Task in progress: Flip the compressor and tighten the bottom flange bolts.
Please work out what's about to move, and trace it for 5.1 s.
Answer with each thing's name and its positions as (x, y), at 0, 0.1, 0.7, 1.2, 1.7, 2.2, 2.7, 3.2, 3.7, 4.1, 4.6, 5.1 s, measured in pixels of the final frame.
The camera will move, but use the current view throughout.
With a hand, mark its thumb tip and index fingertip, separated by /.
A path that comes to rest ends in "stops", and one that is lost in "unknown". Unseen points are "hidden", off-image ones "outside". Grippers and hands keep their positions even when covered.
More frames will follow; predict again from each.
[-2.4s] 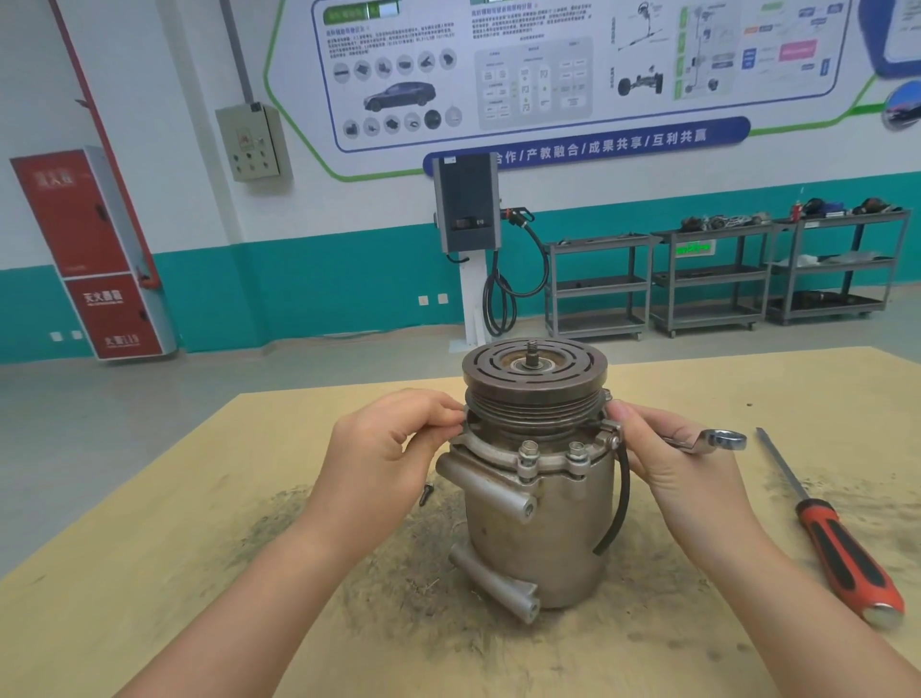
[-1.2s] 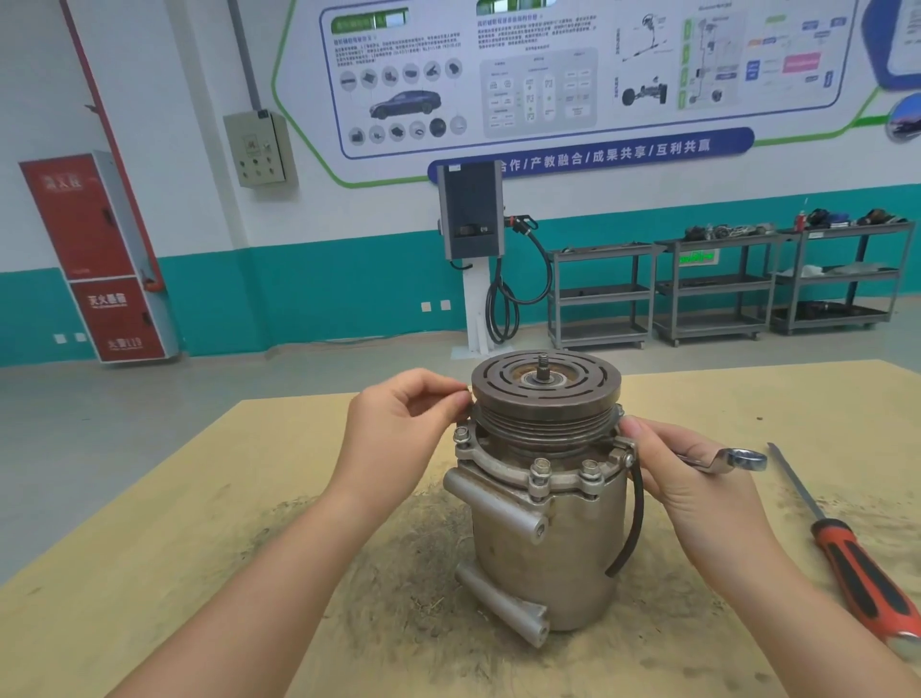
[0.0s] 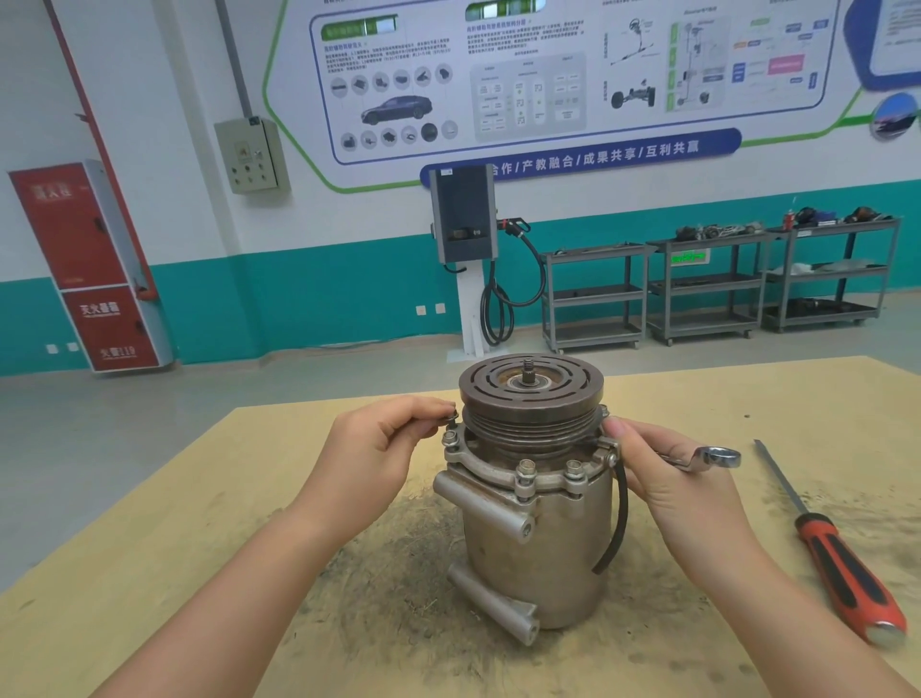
silver offset ring wrench: (682, 462) (680, 465) (734, 422) (697, 433) (762, 486) (486, 565) (717, 415) (552, 600) (713, 411) (772, 566) (714, 399) (772, 435)
small steel flange bolt: (452, 420) (452, 420) (439, 439) stops
left hand: (424, 421)/(456, 409) (427, 412)/(455, 393) (571, 528)/(425, 407) (527, 521)/(452, 449) (594, 570)/(442, 451) (560, 560)/(437, 431) (587, 585)/(440, 426) (571, 560)/(441, 430) (566, 576)/(439, 423) (554, 573)/(437, 438) (551, 571)/(442, 444) (552, 564)/(438, 436)
right hand: (617, 423)/(591, 416) (620, 420)/(595, 418) (695, 383)/(679, 361) (648, 383)/(642, 382) (726, 388)/(695, 403) (514, 535)/(501, 514) (698, 410)/(702, 399) (559, 537)/(547, 536) (702, 404)/(693, 387) (715, 510)/(690, 502) (707, 380)/(705, 368) (754, 392)/(734, 405)

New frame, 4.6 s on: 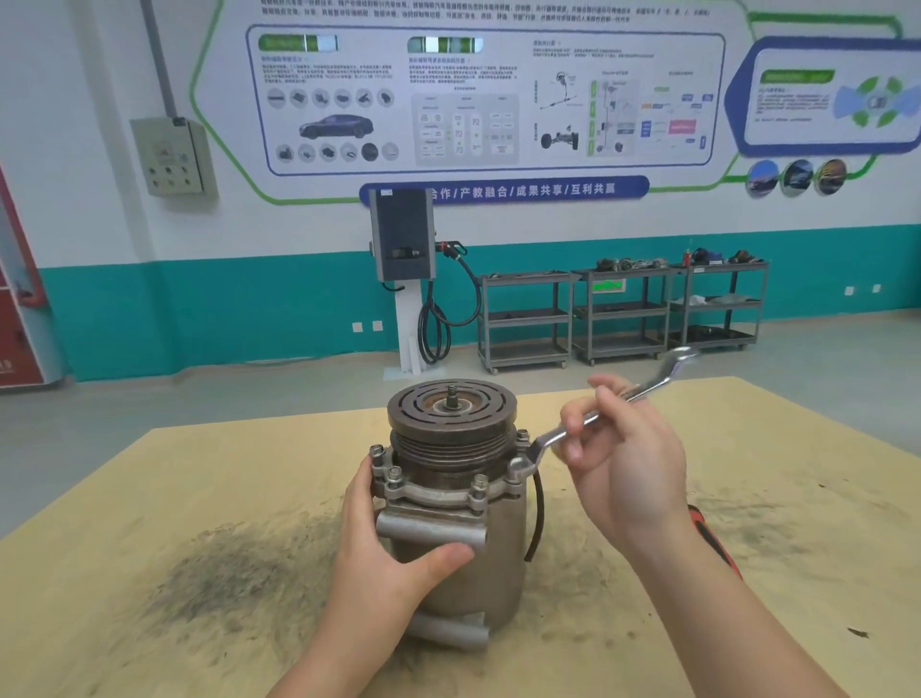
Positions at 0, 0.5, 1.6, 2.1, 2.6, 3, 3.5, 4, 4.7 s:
silver offset ring wrench: (604, 412) (637, 437) (612, 430) (657, 469) (646, 484) (660, 469) (625, 437) (650, 441) (484, 583)
right hand: (600, 396)/(597, 387) (625, 405)/(612, 415) (620, 406)/(597, 424) (626, 435)/(579, 454) (612, 439)/(567, 466) (626, 432)/(577, 452) (619, 409)/(589, 441) (646, 414)/(595, 438) (473, 526)/(461, 517)

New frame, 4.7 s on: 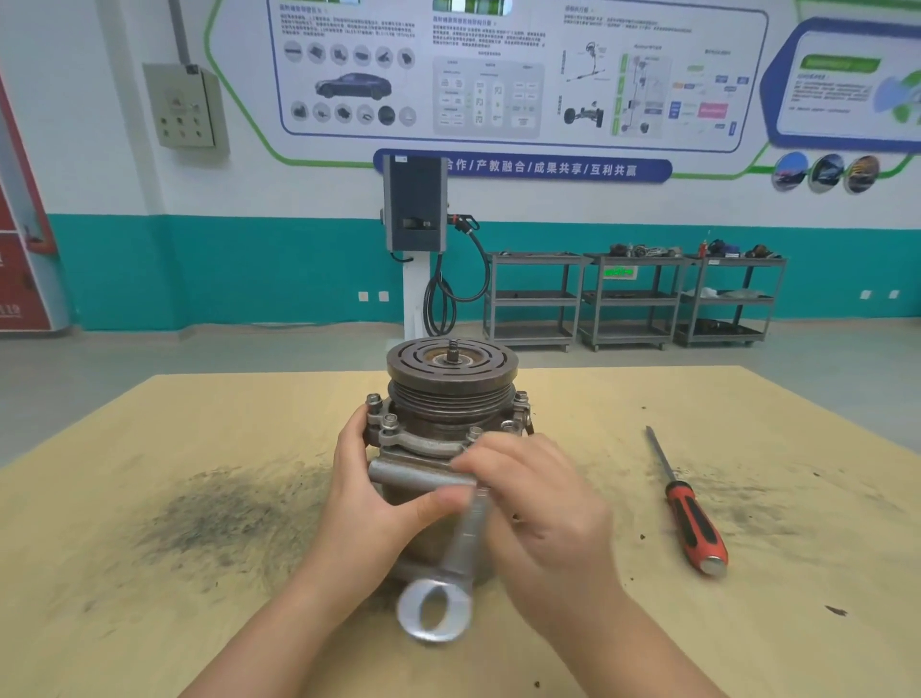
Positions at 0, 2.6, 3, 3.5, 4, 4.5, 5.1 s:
metal compressor with pulley: (450, 453) (457, 451) (465, 473) stops
silver offset ring wrench: (471, 525) (430, 457) (646, 395) (602, 385) (636, 472) (663, 368) (605, 382)
left hand: (469, 504)/(384, 393) (481, 496)/(388, 387) (479, 510)/(375, 383) (465, 497)/(392, 388) (471, 495)/(396, 387) (467, 499)/(393, 387) (472, 510)/(404, 393)
right hand: (464, 469)/(453, 464) (435, 427)/(439, 423) (613, 387)/(633, 357) (580, 378)/(589, 369) (607, 425)/(579, 431) (649, 349)/(660, 332) (598, 360)/(599, 368)

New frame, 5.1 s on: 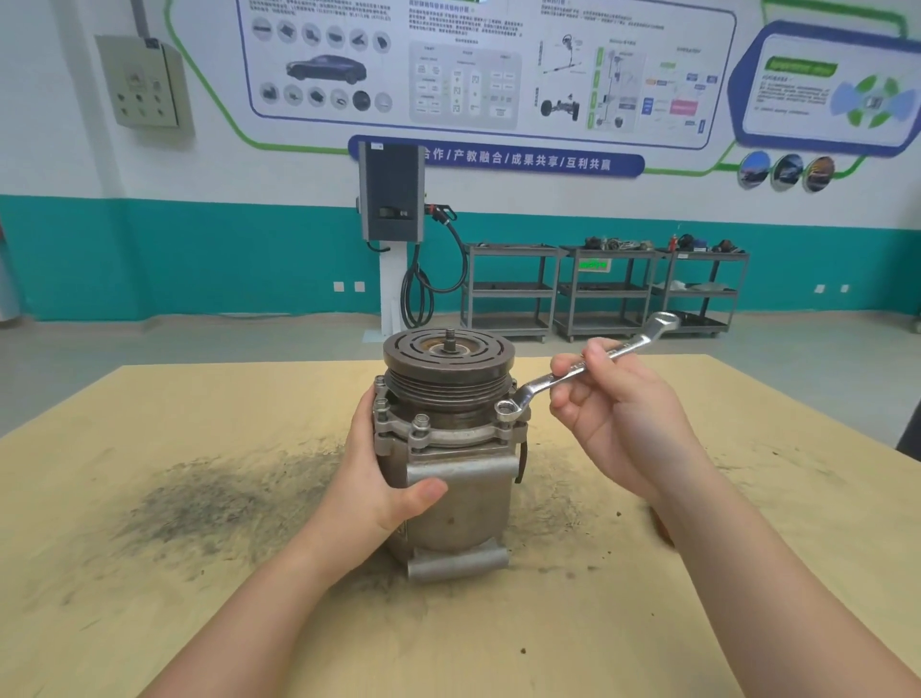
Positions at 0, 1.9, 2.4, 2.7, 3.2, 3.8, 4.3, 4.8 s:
silver offset ring wrench: (587, 366) hidden (610, 387) (440, 491) (585, 382) (660, 405) (638, 400) (622, 380)
left hand: (462, 488)/(391, 379) (467, 479)/(390, 382) (474, 512)/(390, 391) (452, 486)/(387, 408) (471, 502)/(398, 393) (472, 506)/(400, 394) (475, 505)/(392, 389) (472, 506)/(393, 393)

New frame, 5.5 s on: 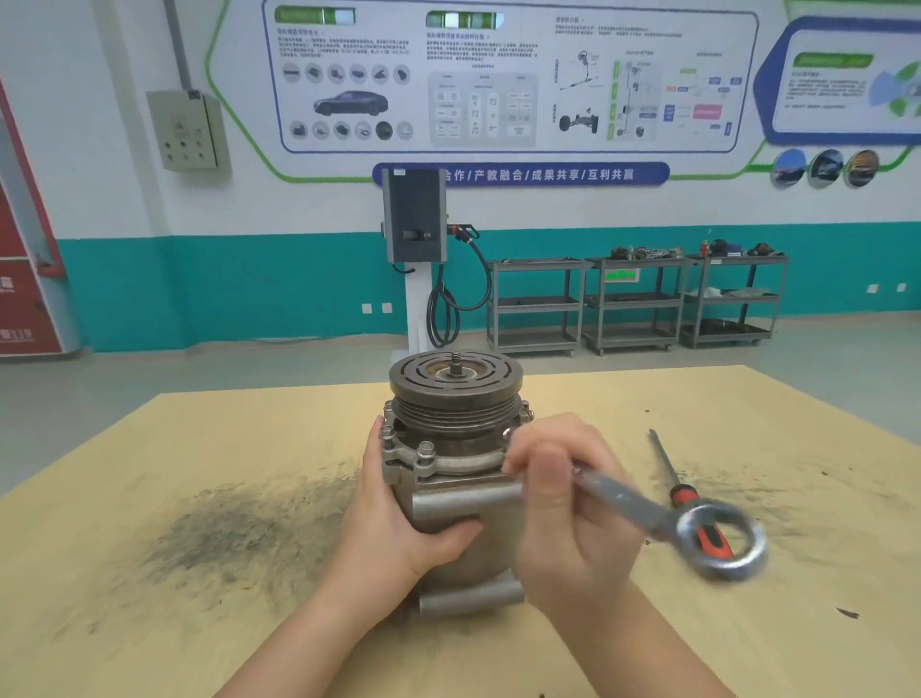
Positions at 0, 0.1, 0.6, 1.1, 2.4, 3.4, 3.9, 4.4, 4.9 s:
metal compressor with pulley: (458, 481) (459, 482) (459, 468) (461, 463) stops
silver offset ring wrench: (604, 488) (686, 419) (634, 406) (655, 391) (621, 395) (647, 410) (633, 408) (655, 398) (637, 418)
left hand: (481, 529)/(403, 422) (480, 536)/(405, 420) (489, 516)/(409, 402) (464, 476)/(398, 379) (474, 495)/(407, 401) stops
right hand: (544, 436)/(506, 454) (661, 378)/(598, 417) (621, 372)/(587, 399) (637, 357)/(593, 387) (598, 372)/(621, 362) (640, 378)/(584, 395) (639, 383)/(594, 400) (667, 374)/(612, 383) (625, 384)/(581, 407)

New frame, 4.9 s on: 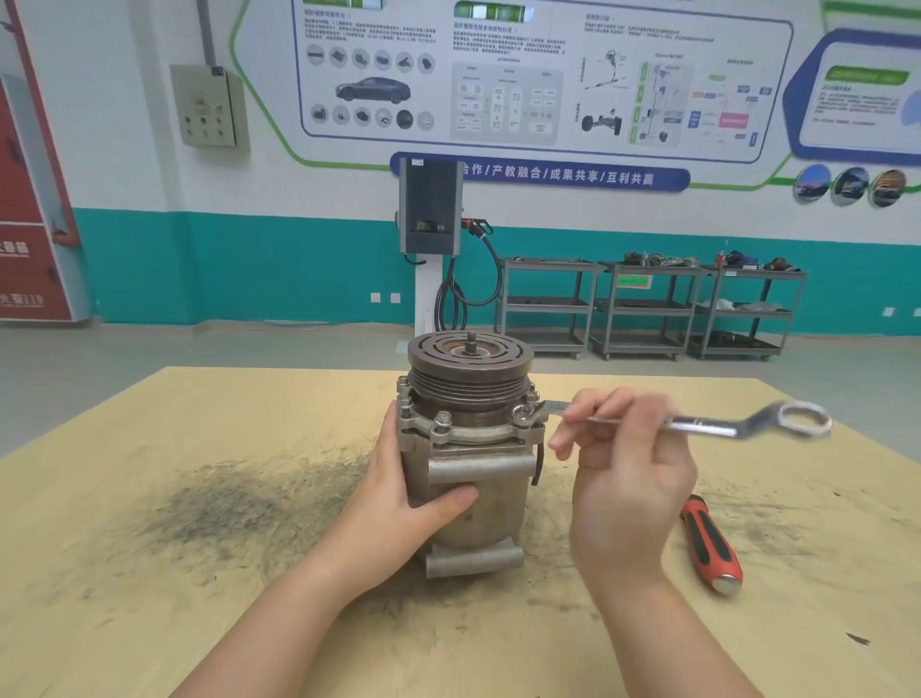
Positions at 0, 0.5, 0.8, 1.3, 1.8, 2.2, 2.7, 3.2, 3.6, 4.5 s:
silver offset ring wrench: (659, 423) (647, 409) (652, 409) (673, 404) (642, 433) (676, 409) (632, 396) (670, 414) (627, 398) (666, 400)
left hand: (481, 491)/(417, 394) (480, 490)/(419, 396) (479, 488)/(418, 397) (479, 492)/(418, 396) (482, 490)/(417, 397) (480, 489)/(418, 396) (464, 483)/(393, 357) (527, 465)/(381, 383) (462, 490)/(391, 375) (454, 491)/(393, 402)
right hand: (648, 387)/(601, 408) (658, 381)/(610, 395) (655, 374)/(600, 396) (673, 375)/(615, 393) (617, 389)/(560, 414) (674, 381)/(612, 391) (638, 371)/(602, 385) (679, 386)/(612, 397) (633, 370)/(596, 390) (673, 371)/(607, 387)

